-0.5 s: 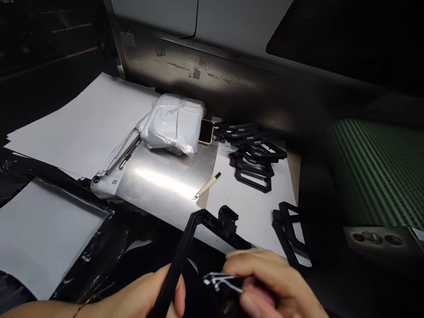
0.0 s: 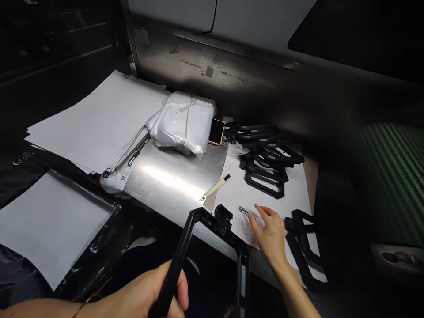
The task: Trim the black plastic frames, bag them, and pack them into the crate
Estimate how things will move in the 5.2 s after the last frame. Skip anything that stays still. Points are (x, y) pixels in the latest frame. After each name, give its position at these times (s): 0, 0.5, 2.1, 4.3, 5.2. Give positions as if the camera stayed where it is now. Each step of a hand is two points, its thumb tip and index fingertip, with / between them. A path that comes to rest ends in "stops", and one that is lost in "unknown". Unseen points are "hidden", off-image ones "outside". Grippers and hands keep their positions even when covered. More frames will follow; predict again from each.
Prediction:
black plastic frame: (204, 256) (202, 258) (209, 263) (203, 259) (203, 248)
left hand: outside/(177, 305) outside outside unknown
right hand: (253, 214)/(253, 209) (194, 282)/(190, 276) (203, 313)/outside (203, 290)/(189, 278) (201, 270)/(208, 281)

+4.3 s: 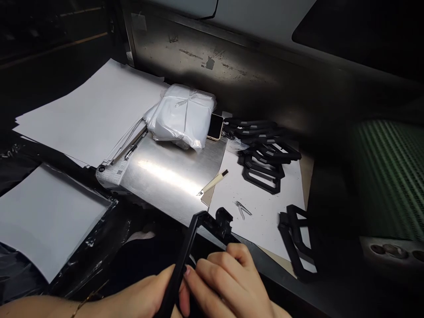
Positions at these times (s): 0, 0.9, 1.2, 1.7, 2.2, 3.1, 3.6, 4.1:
black plastic frame: (202, 252) (202, 241) (200, 218) (111, 207) (125, 205) (150, 242) (163, 265) (136, 293)
clear plastic bag: hidden hidden hidden (186, 134) (193, 142) (192, 190) (172, 210) (152, 247)
right hand: (202, 283)/(187, 271) (200, 263)/(207, 273) (195, 235)/(192, 241) (187, 149)/(188, 149) (191, 157)/(195, 161) (194, 187)/(195, 193) (190, 230)/(182, 227) (140, 298)/(131, 287)

